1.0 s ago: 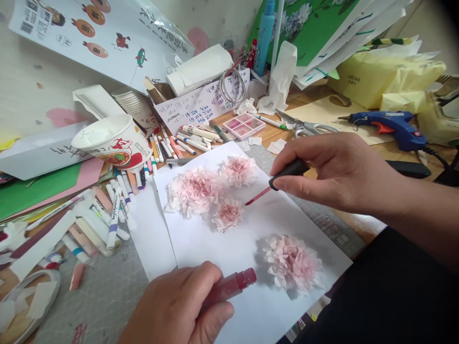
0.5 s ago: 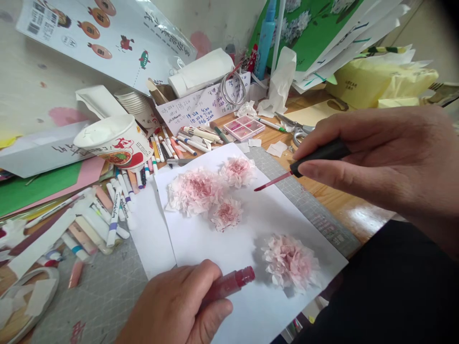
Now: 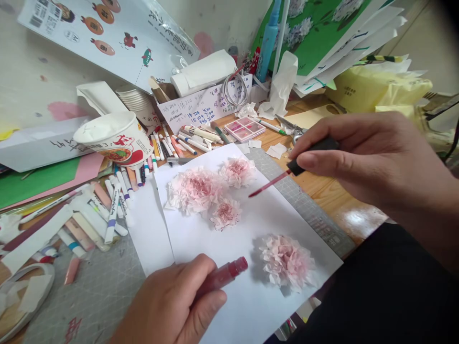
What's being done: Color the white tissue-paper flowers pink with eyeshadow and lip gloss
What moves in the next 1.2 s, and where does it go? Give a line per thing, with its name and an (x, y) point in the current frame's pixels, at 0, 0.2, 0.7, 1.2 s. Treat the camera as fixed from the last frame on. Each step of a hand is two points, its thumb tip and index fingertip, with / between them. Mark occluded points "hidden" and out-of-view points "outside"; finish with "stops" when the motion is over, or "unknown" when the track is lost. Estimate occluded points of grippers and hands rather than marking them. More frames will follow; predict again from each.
red lip gloss tube: hidden (218, 268) (216, 280) (220, 270)
lip gloss wand with black cap: (297, 165) (286, 191) (241, 263) (279, 188)
right hand: (294, 159)/(296, 164) (281, 189)/(286, 192) (246, 277)/(243, 260) (275, 190)/(278, 189)

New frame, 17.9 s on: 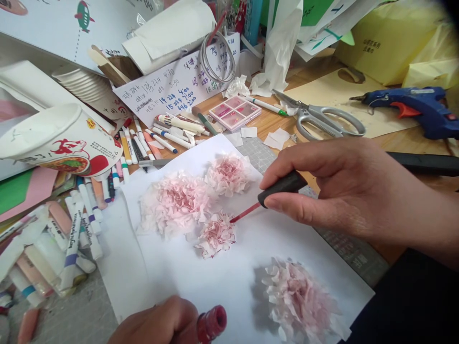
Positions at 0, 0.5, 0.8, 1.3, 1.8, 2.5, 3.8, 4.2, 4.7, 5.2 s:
red lip gloss tube: hidden hidden hidden (201, 313) (205, 309) (203, 318) (141, 308) (154, 305) outside hidden
lip gloss wand with black cap: (271, 194) (271, 190) (275, 172) (316, 158) (366, 143) hidden hidden hidden hidden hidden
right hand: (268, 200)/(269, 203) (266, 194)/(270, 201) (274, 179)/(271, 171) (321, 166)/(315, 148) unknown

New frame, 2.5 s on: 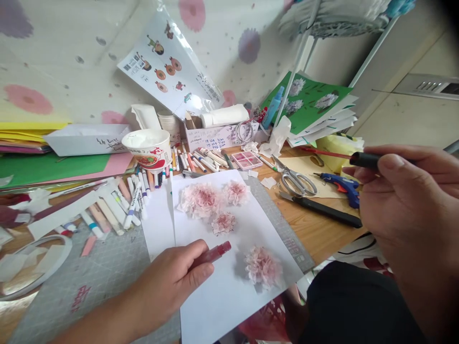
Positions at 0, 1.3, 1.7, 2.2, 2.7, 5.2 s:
red lip gloss tube: (213, 253) (193, 231) (196, 234) (177, 257) (195, 243) (181, 234)
lip gloss wand with black cap: (359, 160) outside (290, 215) (260, 216) (224, 231) (204, 234)
left hand: (217, 264)/(197, 278) (202, 239)/(184, 254) (203, 242)/(185, 258) (207, 254)/(203, 272) (241, 244)/(228, 229) (204, 236)/(202, 239)
right hand: (372, 165)/(368, 152) outside (293, 213)/(290, 208) (268, 229)/(276, 219) (233, 253)/(236, 249) (301, 202)/(302, 200)

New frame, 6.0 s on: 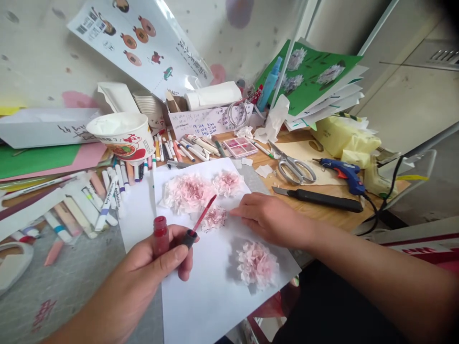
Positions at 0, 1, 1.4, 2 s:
right hand: (243, 220)/(231, 222) (237, 203)/(241, 209) (262, 191)/(267, 201) (343, 188)/(350, 182)

